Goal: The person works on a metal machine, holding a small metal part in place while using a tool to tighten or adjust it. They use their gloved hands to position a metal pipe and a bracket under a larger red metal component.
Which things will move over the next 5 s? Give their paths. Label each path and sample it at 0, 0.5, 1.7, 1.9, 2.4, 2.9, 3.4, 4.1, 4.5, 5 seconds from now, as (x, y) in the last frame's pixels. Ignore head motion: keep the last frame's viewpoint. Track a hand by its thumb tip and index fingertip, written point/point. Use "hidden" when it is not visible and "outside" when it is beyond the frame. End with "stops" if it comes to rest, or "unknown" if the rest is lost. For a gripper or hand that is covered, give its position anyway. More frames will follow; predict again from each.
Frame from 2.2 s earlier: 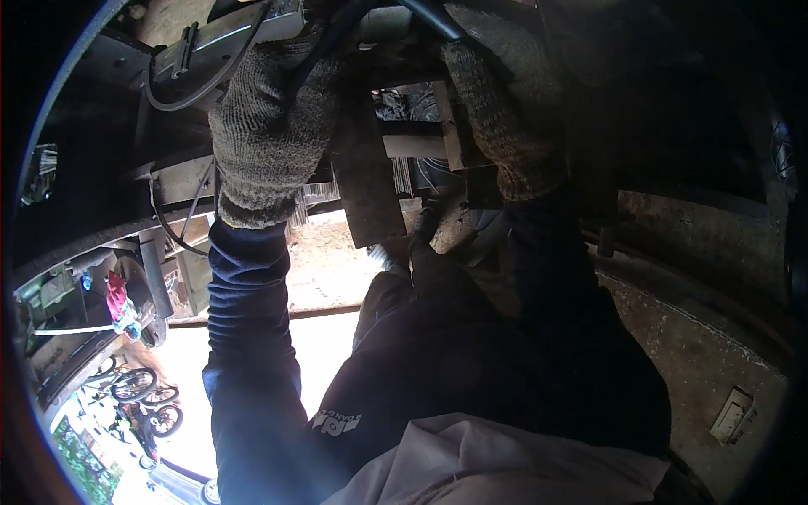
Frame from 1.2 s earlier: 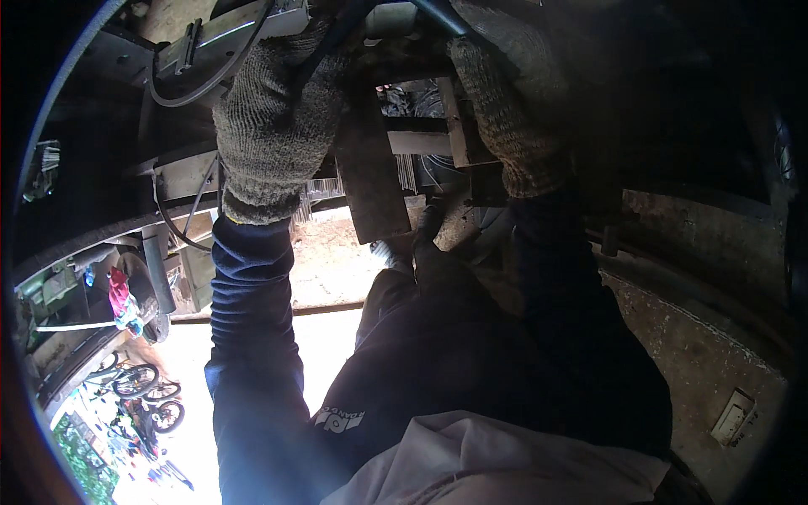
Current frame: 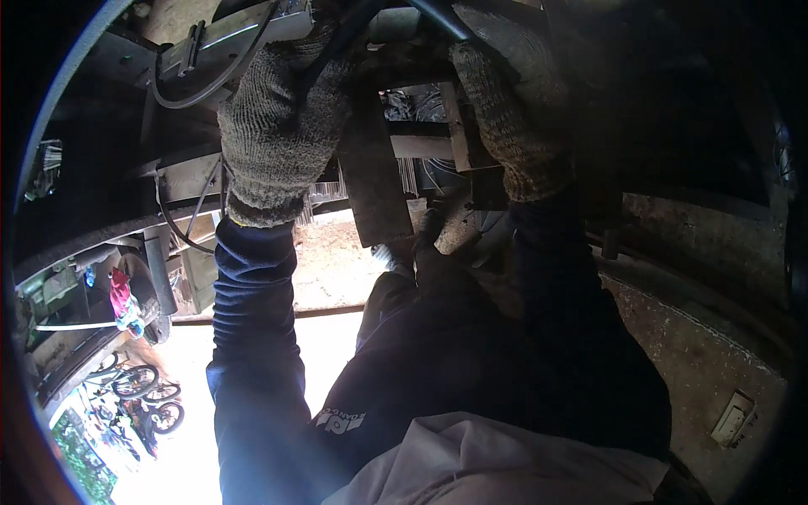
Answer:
right hand: (467, 52)/(471, 18) (467, 58)/(470, 23) (463, 56)/(467, 16) (453, 70)/(466, 23) (450, 71)/(467, 23) (449, 69)/(466, 21) (452, 66)/(467, 20) (472, 52)/(464, 15) (469, 55)/(464, 18) (453, 69)/(467, 21)

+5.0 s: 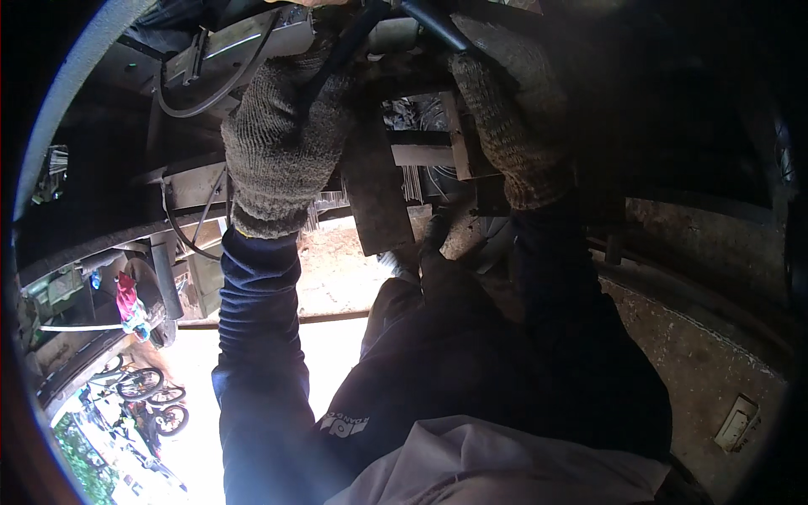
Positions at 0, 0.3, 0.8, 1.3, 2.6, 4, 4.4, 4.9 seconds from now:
bent black metal pipe: (400, 4) (404, 7) (407, 9) (402, 8) (396, 8) (429, 19) (419, 14) (335, 40)
left hand: (334, 87)/(326, 55) (329, 87)/(318, 57) (330, 84)/(318, 59) (332, 78)/(322, 58) (325, 72)/(327, 53) (318, 66)/(323, 48) (316, 64)/(315, 58) (312, 60)/(313, 38)
right hand: (451, 78)/(465, 29) (452, 80)/(464, 33) (468, 60)/(461, 22) (458, 71)/(465, 27) (457, 68)/(455, 28) (473, 38)/(473, 6) (472, 32)/outside (475, 39)/(478, 3)

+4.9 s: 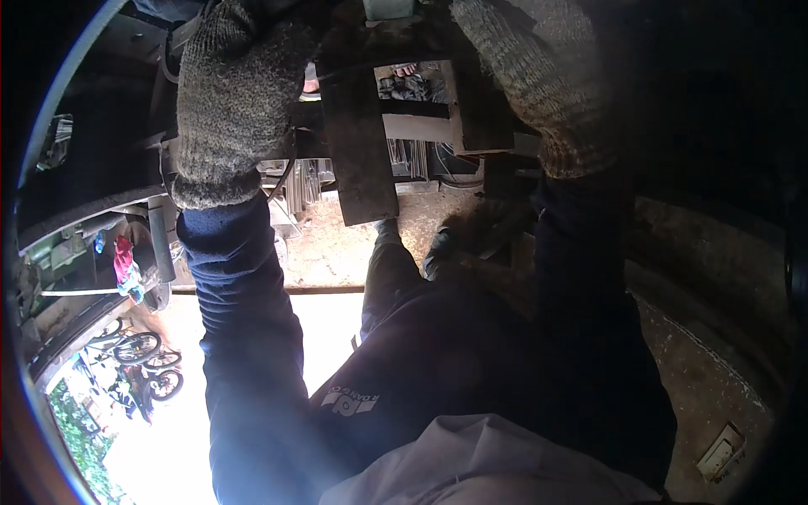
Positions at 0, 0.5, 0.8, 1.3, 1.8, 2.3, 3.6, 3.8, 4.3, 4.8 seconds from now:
bent black metal pipe: (323, 6) outside outside outside stops
left hand: (302, 27)/(306, 5) (301, 25)/(302, 18) (292, 41)/(300, 15) (308, 16)/(313, 7) (302, 40)/(296, 16) (310, 37)/(294, 10) (307, 32)/(292, 6) (308, 35)/(291, 6) (310, 39)/(294, 6) (293, 35)/(264, 6)
right hand: (471, 5)/outside outside outside (470, 4)/outside (485, 14)/outside (473, 36)/outside (474, 28)/outside stops

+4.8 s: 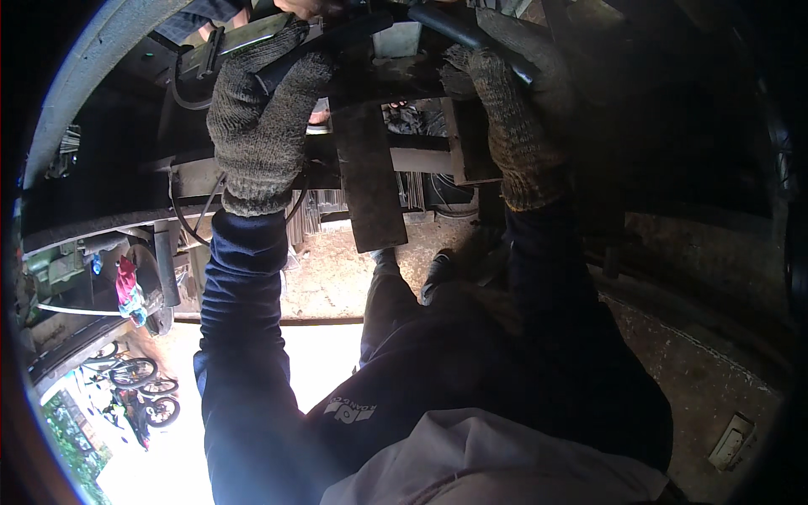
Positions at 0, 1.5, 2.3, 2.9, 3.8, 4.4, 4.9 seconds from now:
bent black metal pipe: (401, 15) (403, 12) (398, 12) (411, 15) (396, 11) (402, 10) (424, 8)
left hand: (310, 68)/(283, 37) (323, 62)/(304, 29) (330, 65)/(310, 35) (348, 62)/(326, 33) (330, 53)/(308, 26) (326, 68)/(326, 30) (366, 54)/(333, 20)
right hand: (477, 66)/(487, 26) (475, 35)/outside (467, 64)/(472, 17) (479, 70)/(487, 32) (463, 69)/(474, 24) (466, 69)/(483, 23) (498, 72)/(504, 29)

